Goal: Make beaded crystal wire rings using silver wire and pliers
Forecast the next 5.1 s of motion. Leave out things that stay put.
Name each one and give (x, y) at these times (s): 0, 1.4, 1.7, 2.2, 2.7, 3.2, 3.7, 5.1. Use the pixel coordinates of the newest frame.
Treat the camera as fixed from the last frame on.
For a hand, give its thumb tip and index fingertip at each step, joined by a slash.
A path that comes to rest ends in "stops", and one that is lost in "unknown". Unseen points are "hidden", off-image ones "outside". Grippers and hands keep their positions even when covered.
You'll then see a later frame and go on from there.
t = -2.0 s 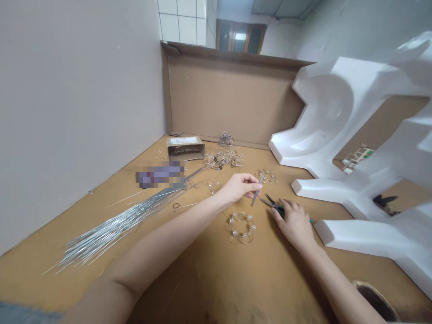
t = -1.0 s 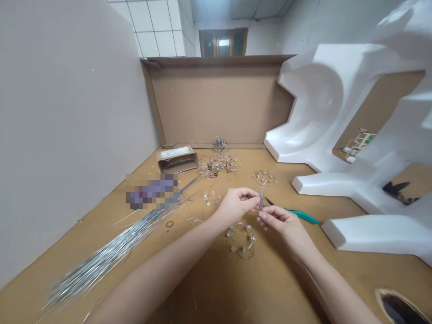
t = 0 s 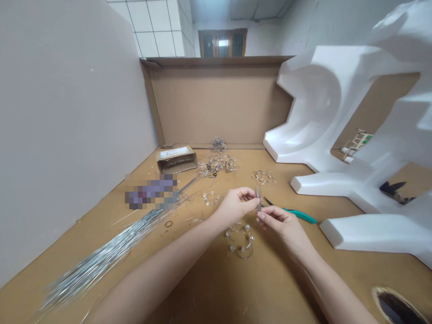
bunch of short silver wires: (259, 202) (258, 202) (258, 202) (257, 206) (257, 207) (259, 204) (241, 199) hidden
single short silver wire: hidden hidden hidden hidden hidden hidden (236, 184) (257, 204)
left hand: (262, 201)/(259, 201) (262, 201)/(258, 203) (259, 202)/(258, 203) (257, 205)/(255, 207) (255, 207)/(255, 208) (252, 200)/(250, 198) (239, 183)/(236, 181) (254, 204)/(255, 208)
right hand: (259, 215)/(259, 217) (259, 213)/(260, 216) (260, 213)/(260, 216) (257, 214)/(258, 217) (257, 214)/(257, 217) (260, 211)/(259, 215) (251, 205)/(251, 210) (260, 206)/(259, 208)

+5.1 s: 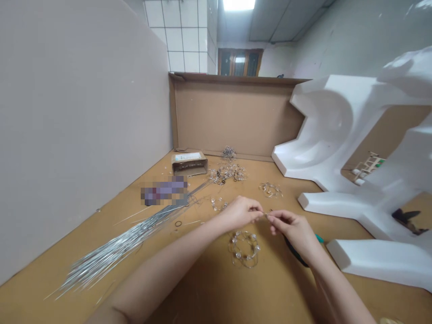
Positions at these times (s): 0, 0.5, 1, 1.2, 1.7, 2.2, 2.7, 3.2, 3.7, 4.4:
teal-handled needle-nose pliers: (294, 243) (292, 233) (307, 207) (293, 216) (289, 225) (290, 231) (290, 231) (290, 231) (289, 231) (303, 224)
single short silver wire: (265, 214) (255, 205) (255, 197) (257, 199) (260, 207) (267, 223) (270, 220) (272, 219) (267, 214) (259, 211)
left hand: (263, 214)/(263, 218) (254, 208)/(254, 210) (257, 196)/(254, 199) (260, 198)/(258, 203) (261, 207)/(259, 211) (266, 224)/(265, 225) (272, 219)/(266, 219) (274, 217)/(269, 217) (269, 213)/(266, 213) (262, 210)/(257, 211)
right hand: (268, 216)/(266, 219) (288, 242)/(291, 222) (317, 208)/(291, 202) (291, 221)/(294, 214) (285, 227)/(290, 217) (269, 227)/(267, 226) (273, 225)/(272, 226) (273, 223)/(271, 225) (289, 235)/(296, 222) (314, 229)/(306, 213)

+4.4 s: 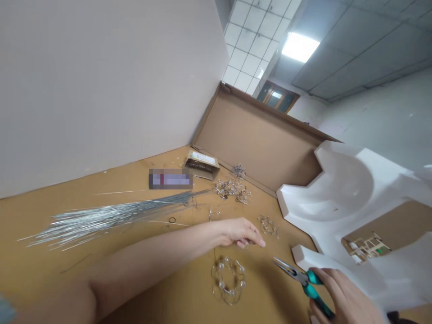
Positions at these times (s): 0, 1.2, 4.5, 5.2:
teal-handled needle-nose pliers: (307, 283) (309, 277) hidden (323, 318)
single short silver wire: (265, 248) (266, 256) (267, 273) (268, 282)
left hand: (270, 248)/(261, 246) (267, 256)/(261, 253) (279, 272)/(267, 260) (278, 285)/(265, 271)
right hand: (310, 293)/(307, 271) (321, 283)/(309, 265) unknown

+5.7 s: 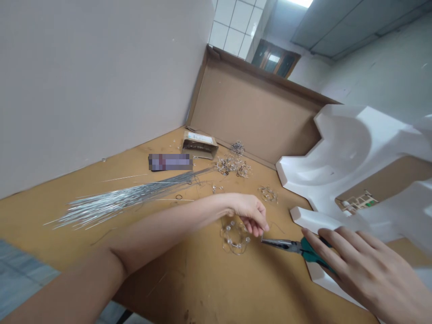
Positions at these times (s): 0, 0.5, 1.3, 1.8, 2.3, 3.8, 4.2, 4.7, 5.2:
teal-handled needle-nose pliers: (305, 249) (303, 248) (279, 240) (269, 238) (277, 235) stops
crystal-beaded wire ring: (236, 235) (236, 235) (236, 235) (236, 235) (236, 235) (234, 244) (236, 245) stops
single short silver wire: (263, 236) (261, 233) (269, 226) (263, 228) (260, 220) (248, 223) (246, 221) (251, 221) (251, 225)
left hand: (271, 234)/(262, 227) (272, 230)/(263, 224) (274, 234)/(266, 227) (269, 233)/(264, 226) (258, 219)/(256, 218) (236, 229)/(234, 229) (238, 231)/(236, 229) (233, 234)/(234, 232) (236, 236)/(239, 228)
right hand: (336, 253)/(307, 235) (323, 254)/(303, 236) unknown

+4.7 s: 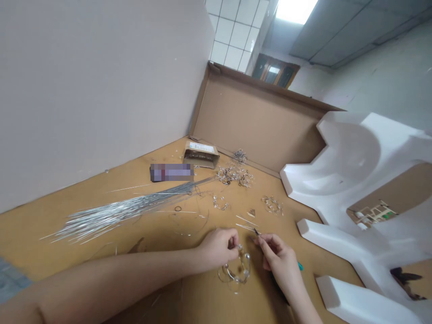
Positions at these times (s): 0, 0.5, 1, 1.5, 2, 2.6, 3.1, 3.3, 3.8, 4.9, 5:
crystal-beaded wire ring: (236, 265) (237, 268) (239, 264) (239, 267) (245, 268) (235, 263) (235, 263) (234, 263) (237, 264) (238, 262) (237, 259)
single short silver wire: (254, 237) (254, 240) (254, 241) (249, 248) (254, 241) (247, 248) (245, 249) (243, 249) (245, 247) (244, 244) (243, 241)
left hand: (234, 251)/(236, 248) (237, 253)/(241, 243) (234, 251)/(240, 250) (235, 253)/(241, 245) (244, 252)/(247, 248) (240, 248)/(243, 248) (239, 246)/(240, 247) (238, 247)/(238, 247) (240, 246)/(239, 250) (238, 246)/(241, 247) (241, 245)/(242, 242)
right hand: (258, 237)/(258, 243) (258, 244)/(256, 247) (259, 246)/(257, 249) (256, 250)/(253, 256) (260, 243)/(255, 238) (251, 248)/(242, 245) (249, 255)/(238, 247) (245, 254)/(239, 249) (248, 252)/(242, 252) (247, 249)/(241, 248) (248, 248)/(242, 243)

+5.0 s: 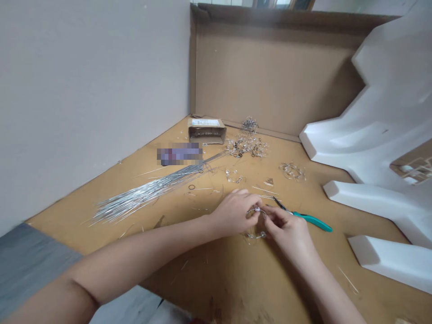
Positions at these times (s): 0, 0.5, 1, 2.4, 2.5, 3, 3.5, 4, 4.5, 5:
crystal-beaded wire ring: (255, 227) (255, 226) (253, 227) (252, 228) (253, 228) (256, 233) (255, 236) (254, 226) stops
left hand: (258, 213)/(259, 210) (257, 212)/(258, 210) (257, 213)/(259, 212) (260, 213)/(257, 210) (259, 215)/(258, 212) (263, 219)/(260, 216) (269, 220)/(267, 207) (260, 201)/(253, 201) (260, 203)/(253, 201) (263, 209)/(261, 210)
right hand: (266, 216)/(260, 211) (269, 210)/(263, 212) (270, 219)/(266, 219) (277, 211)/(271, 209) (273, 213)/(267, 212) (272, 217)/(265, 223) (270, 216)/(264, 220) (266, 221)/(264, 224) stops

